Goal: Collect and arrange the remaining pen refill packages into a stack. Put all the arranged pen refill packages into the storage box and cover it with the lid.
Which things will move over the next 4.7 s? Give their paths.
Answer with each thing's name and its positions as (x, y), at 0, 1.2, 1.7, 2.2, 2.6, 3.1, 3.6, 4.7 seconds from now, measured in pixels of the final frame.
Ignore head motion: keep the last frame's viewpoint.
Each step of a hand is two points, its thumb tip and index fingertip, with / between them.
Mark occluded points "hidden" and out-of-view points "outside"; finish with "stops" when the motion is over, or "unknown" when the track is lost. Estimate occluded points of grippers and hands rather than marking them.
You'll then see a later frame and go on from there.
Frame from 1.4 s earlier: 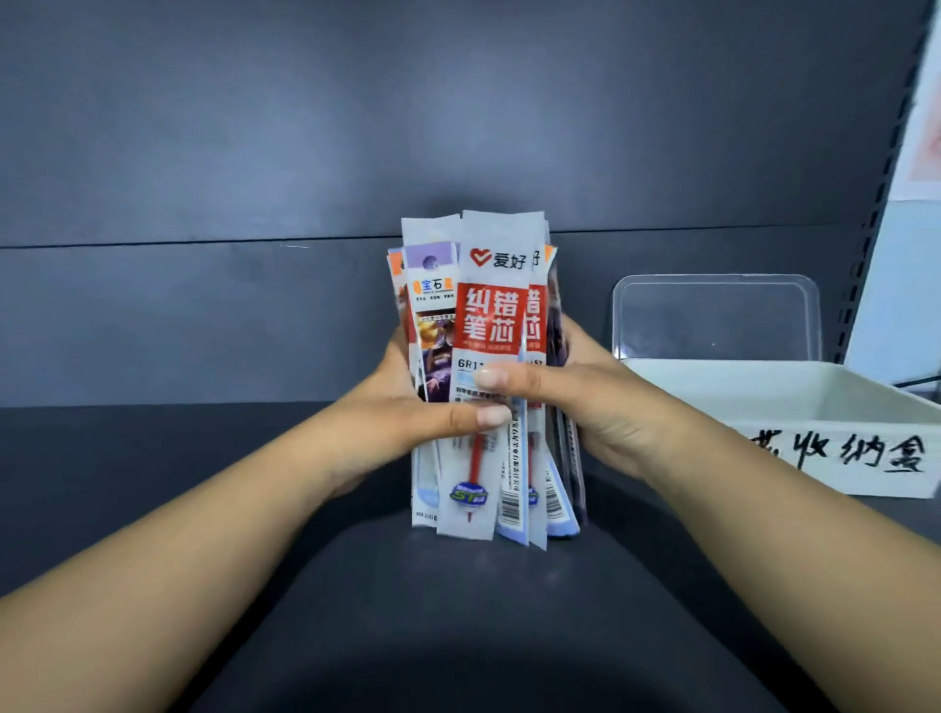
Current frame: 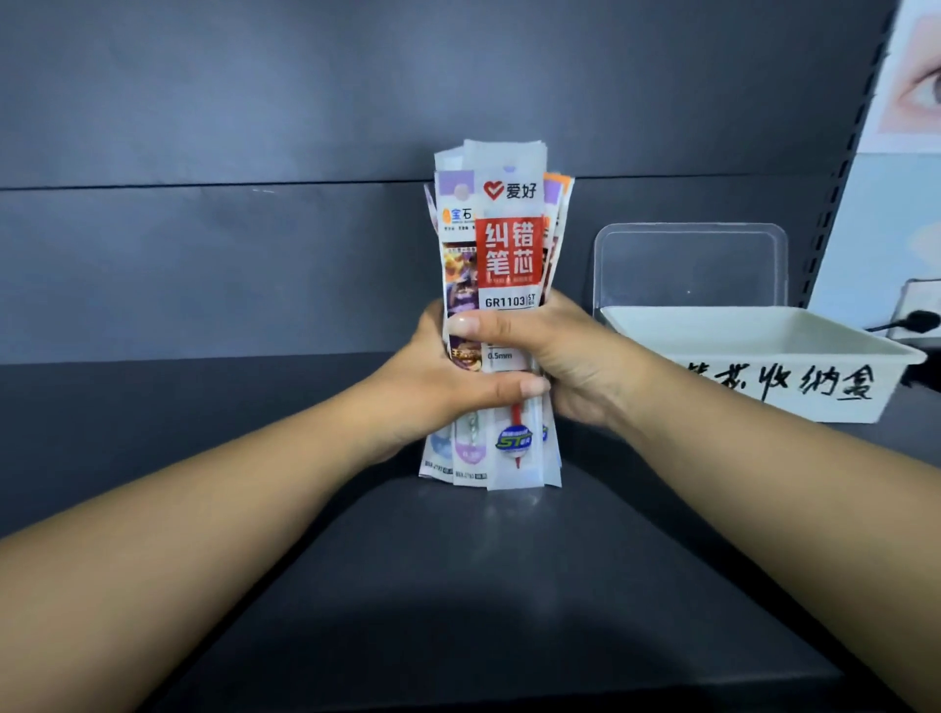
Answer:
stack of pen refill packages: (497, 316) (546, 291) (588, 229) (876, 128) (802, 246) (785, 300) (764, 344) (737, 354)
left hand: (549, 392)/(521, 302) (589, 332)/(600, 319) (606, 295)/(618, 299) (703, 273)/(699, 296) (636, 315)/(672, 301) (614, 336)/(651, 316) (616, 326)/(649, 312) (654, 338)/(633, 295)
right hand: (440, 334)/(441, 303) (496, 249)/(494, 242) (523, 194)/(548, 184) (790, 111)/(817, 93) (726, 245)/(735, 233) (765, 301)/(706, 325) (714, 362)/(669, 377) (694, 365)/(645, 327)

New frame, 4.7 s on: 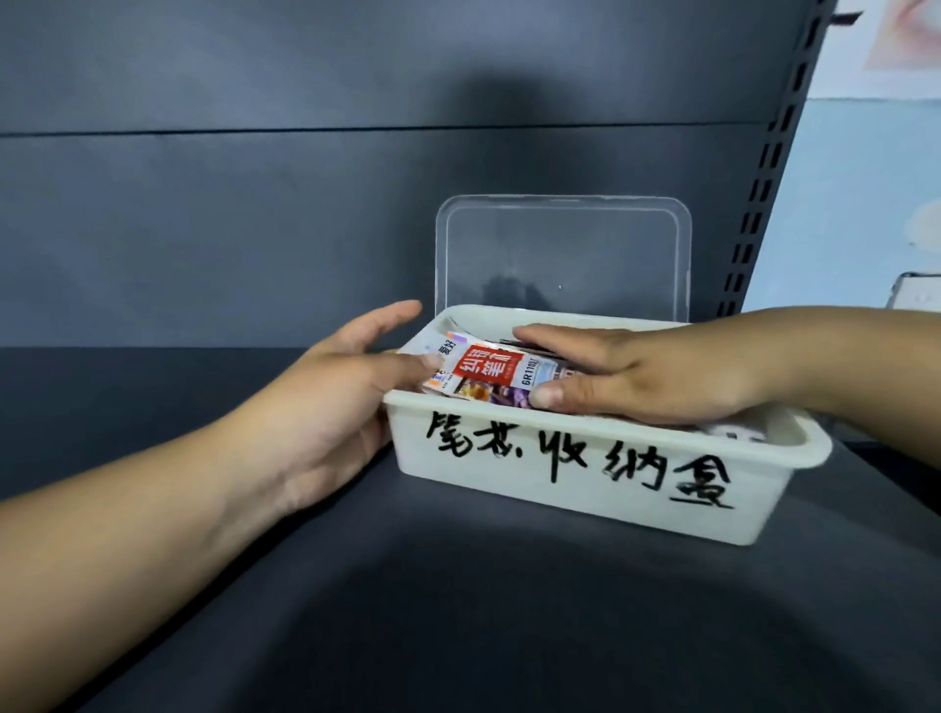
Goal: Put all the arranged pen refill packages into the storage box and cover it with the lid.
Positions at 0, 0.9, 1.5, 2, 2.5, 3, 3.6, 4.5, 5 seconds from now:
clear plastic lid: (563, 271) (563, 271) (563, 271) (563, 271) (563, 271) (563, 271) (559, 226) (592, 383) (593, 374)
left hand: (445, 357)/(439, 293) (461, 346)/(498, 327) (462, 373)/(401, 435) (430, 350)/(419, 426) (448, 357)/(494, 366) (445, 335)/(498, 317) (395, 162)/(432, 235) (414, 409)/(468, 356) (458, 609)/(525, 366)
right hand: (515, 394)/(489, 334) (625, 388)/(588, 379) (601, 386)/(565, 363) (614, 363)/(575, 345) (651, 375)/(610, 367) (709, 268)/(653, 278) (740, 144)/(667, 213) (790, 465)/(679, 388) (626, 314)/(595, 316)

